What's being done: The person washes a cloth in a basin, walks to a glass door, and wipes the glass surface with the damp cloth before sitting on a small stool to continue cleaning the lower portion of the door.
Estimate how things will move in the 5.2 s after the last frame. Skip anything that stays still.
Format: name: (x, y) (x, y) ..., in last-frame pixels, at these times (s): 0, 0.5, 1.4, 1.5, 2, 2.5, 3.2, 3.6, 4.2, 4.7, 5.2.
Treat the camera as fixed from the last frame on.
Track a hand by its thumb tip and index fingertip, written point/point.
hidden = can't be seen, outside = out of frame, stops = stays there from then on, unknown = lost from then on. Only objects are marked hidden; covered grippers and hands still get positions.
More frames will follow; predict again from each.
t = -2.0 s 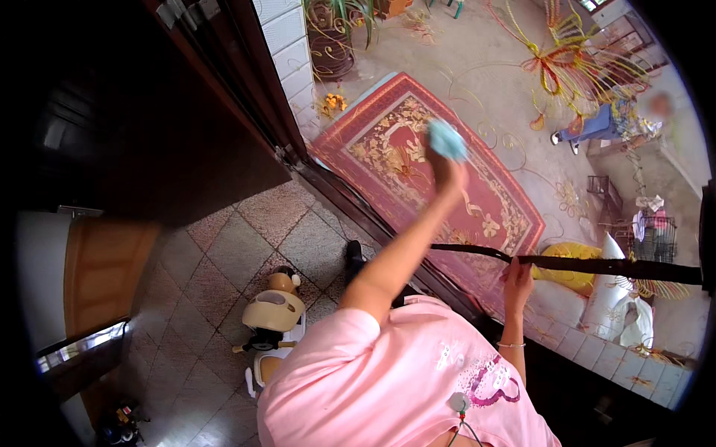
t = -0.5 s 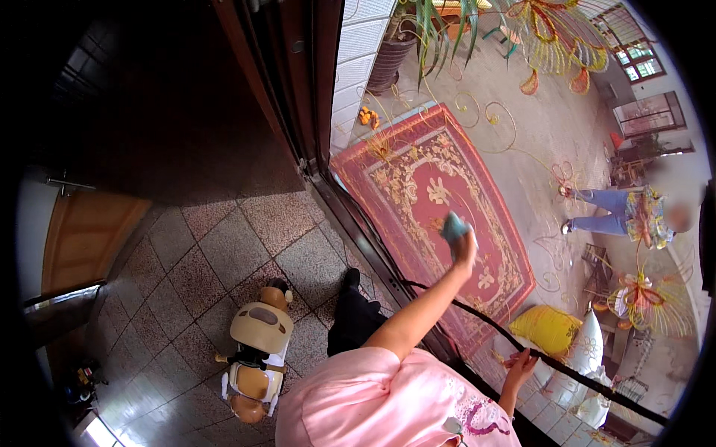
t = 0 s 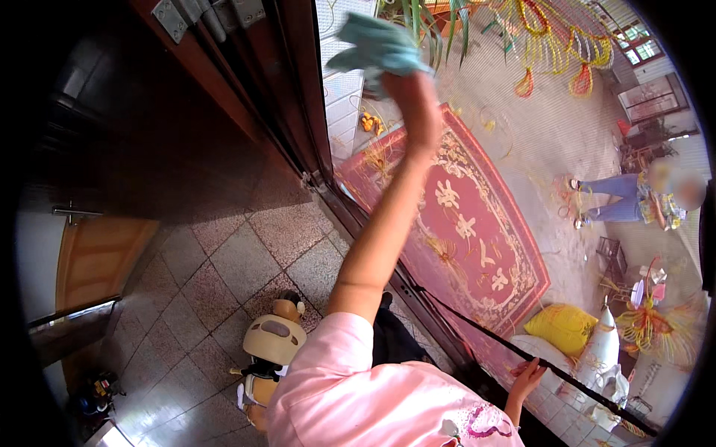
light blue cleaning cloth: (378, 50) (334, 41) (544, 134) (547, 192) (574, 223) (677, 197) (649, 385) (627, 379) (538, 364) (508, 396) (492, 399)
mesh door curtain with butterfly embroidery: (544, 364) (548, 369) (539, 367) (543, 381) (547, 381) (548, 385) (555, 387) (559, 377) (564, 343) (569, 362) (606, 319)
left hand: (421, 72)/(408, 51) (373, 36)/(362, 35) (523, 170)/(552, 159) (510, 184)/(532, 179) (548, 230)/(567, 219) (626, 237)/(645, 231) (628, 374)/(632, 388) (623, 368)/(629, 380) (528, 372)/(537, 378) (536, 386)/(543, 385) (592, 331)/(609, 308)
right hand: (538, 360)/(530, 364) (538, 354)/(532, 356) (526, 359)/(526, 361) (524, 360)/(526, 363) (520, 362)/(518, 362) (517, 362)/(519, 361) (516, 366)/(517, 366) (520, 360)/(520, 360) (516, 360)/(517, 358) (508, 401)/(509, 391) (498, 395)/(496, 384)

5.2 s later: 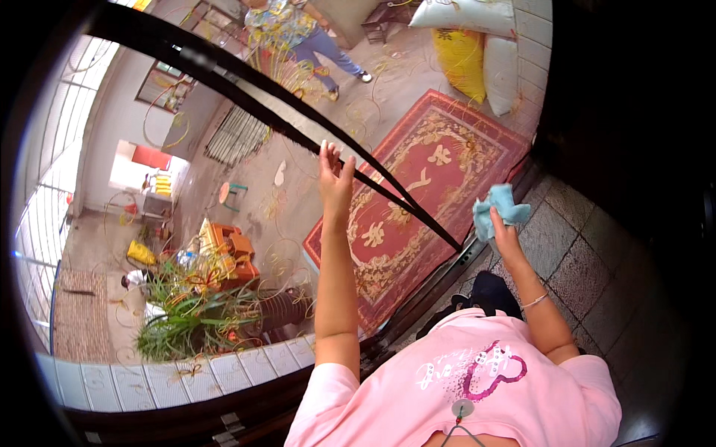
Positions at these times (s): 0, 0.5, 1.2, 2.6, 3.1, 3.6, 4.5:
light blue cleaning cloth: (499, 211) (396, 149) (413, 54) outside (550, 35) (527, 23) outside
mesh door curtain with butterfly embroidery: (333, 145) (344, 187) (368, 193) (464, 60) (429, 146) (484, 56) (390, 198)
left hand: (349, 160)/(324, 146) (388, 197)/(393, 189) (390, 207)/(397, 202) (380, 218)/(383, 217) (385, 220)/(391, 226) (378, 250)/(371, 243) (390, 219)/(390, 217)
right hand: (487, 212)/(482, 210) (394, 172)/(397, 139) (425, 64)/(411, 46) outside (536, 25)/(541, 29) unknown

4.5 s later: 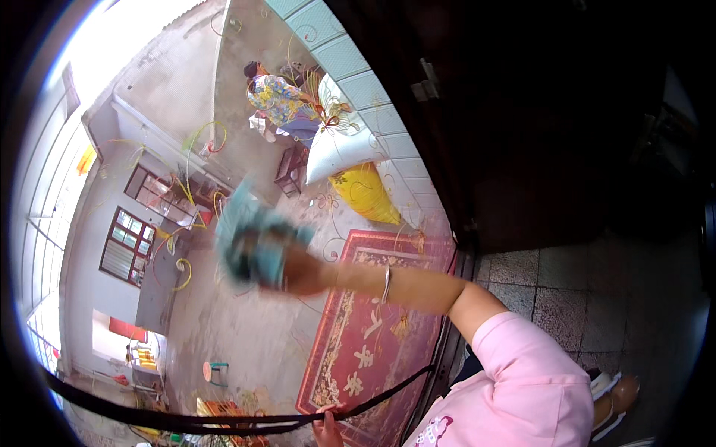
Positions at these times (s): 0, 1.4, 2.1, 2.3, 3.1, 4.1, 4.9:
light blue cleaning cloth: (255, 240) (373, 308) (411, 166) (383, 257) (227, 372) (129, 318) (359, 405)
mesh door curtain with butterfly embroidery: (308, 420) (333, 432) (333, 429) (336, 430) (342, 377) (328, 402) (340, 378)
left hand: (328, 414)/(330, 408) (360, 417)/(363, 412) (357, 426)/(365, 423) (353, 414)/(361, 409) (369, 393)/(371, 388) (366, 391)/(375, 387) (379, 389)/(379, 384)
right hand: (263, 286)/(248, 256) (358, 309)/(361, 310) (392, 169)/(402, 169) (373, 254)/(380, 260) (267, 402)/(248, 389) (154, 311)/(137, 334) (380, 397)/(360, 404)

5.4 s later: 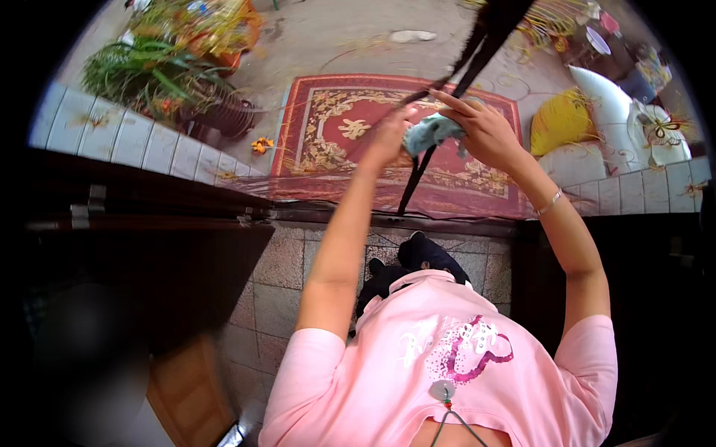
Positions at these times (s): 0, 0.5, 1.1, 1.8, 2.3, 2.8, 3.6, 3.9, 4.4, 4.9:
light blue cleaning cloth: (432, 133) (524, 95) (538, 123) (456, 65) outside outside outside outside outside outside
mesh door curtain with butterfly embroidery: (453, 89) (435, 116) (282, 49) (359, 43) stops
left hand: (413, 123)/(417, 110) (283, 109)/(271, 83) (262, 155)/(236, 140) (306, 70)/(305, 72) (297, 52)/(299, 58) (276, 2)/(278, 5) (263, 9)/(265, 12) outside outside outside
right hand: (464, 133)/(445, 112) (540, 83)/(532, 79) (559, 120)/(567, 122) (463, 59)/(460, 63) outside outside/(394, 3) outside outside outside outside

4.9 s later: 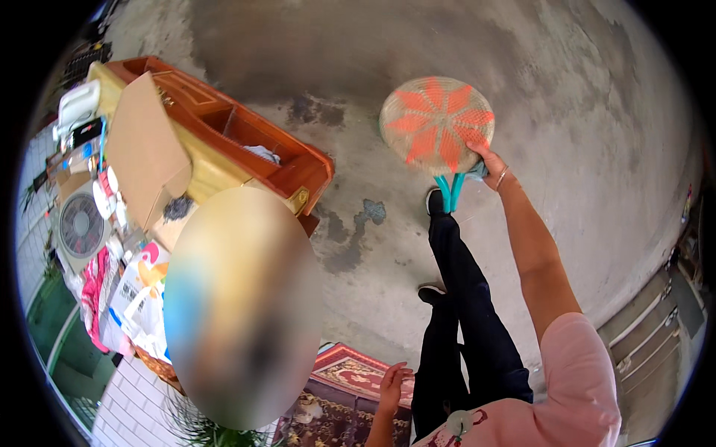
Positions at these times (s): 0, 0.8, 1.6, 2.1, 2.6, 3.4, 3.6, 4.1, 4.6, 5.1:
light blue cleaning cloth: (478, 170) hidden hidden hidden hidden hidden hidden hidden (308, 446) (309, 442)
mesh door curtain with butterfly embroidery: (330, 422) (330, 422) (330, 422) (330, 422) (330, 422) outside outside (385, 436) outside (365, 440)
small stool with orange flower seat and green legs: (437, 126) outside outside outside outside outside outside outside (300, 440) (300, 435)
left hand: (400, 370)/(406, 364) outside outside outside outside outside outside outside (354, 439)/(355, 436) (309, 428)/(311, 425)
right hand: (471, 145)/(464, 143) outside outside outside outside outside outside outside (299, 446)/(297, 443) (301, 441)/(301, 437)

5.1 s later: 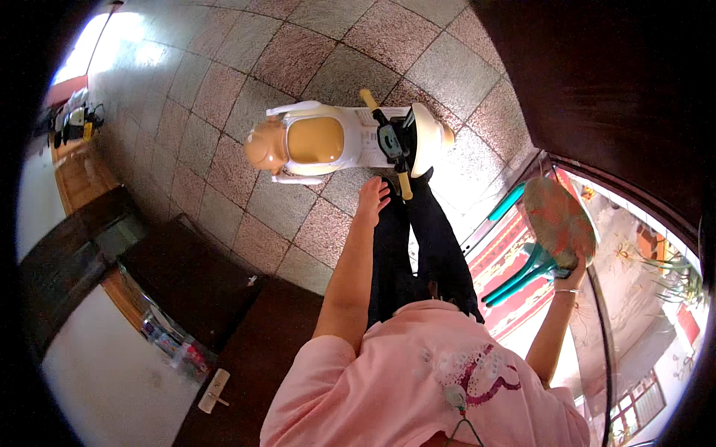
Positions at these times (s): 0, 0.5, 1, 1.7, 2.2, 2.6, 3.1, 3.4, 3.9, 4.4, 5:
light blue cleaning cloth: (563, 270) (523, 270) hidden hidden hidden (441, 225) (465, 227) (506, 243) (517, 227) (515, 253) (534, 244)
small stool with orange flower seat and green legs: (556, 223) (521, 207) (490, 151) (488, 105) (499, 156) (489, 179) (499, 202) (499, 202) (499, 202) hidden hidden
cream and white toy ride-on scooter: (352, 142) (364, 137) (368, 110) (379, 70) (432, 93) (432, 93) (432, 93) (432, 93) (432, 93) hidden hidden
left hand: (377, 177)/(378, 178) (390, 121)/(383, 122) (379, 88)/(374, 85) (301, 32)/(302, 40) (292, 43)/(307, 57) (416, 163)/(412, 162) (465, 185)/(471, 175) (508, 155)/(512, 146) (533, 167)/(538, 160) (525, 258)/(529, 261) (548, 241)/(543, 250)
right hand: (580, 249)/(575, 239) (535, 251)/(531, 246) (497, 218)/(493, 216) (470, 149)/(466, 150) (469, 192)/(461, 192) (443, 206)/(437, 209) (457, 219)/(458, 221) (501, 231)/(503, 234) (529, 233)/(526, 232) (522, 283)/(523, 279) (506, 348)/(505, 349)

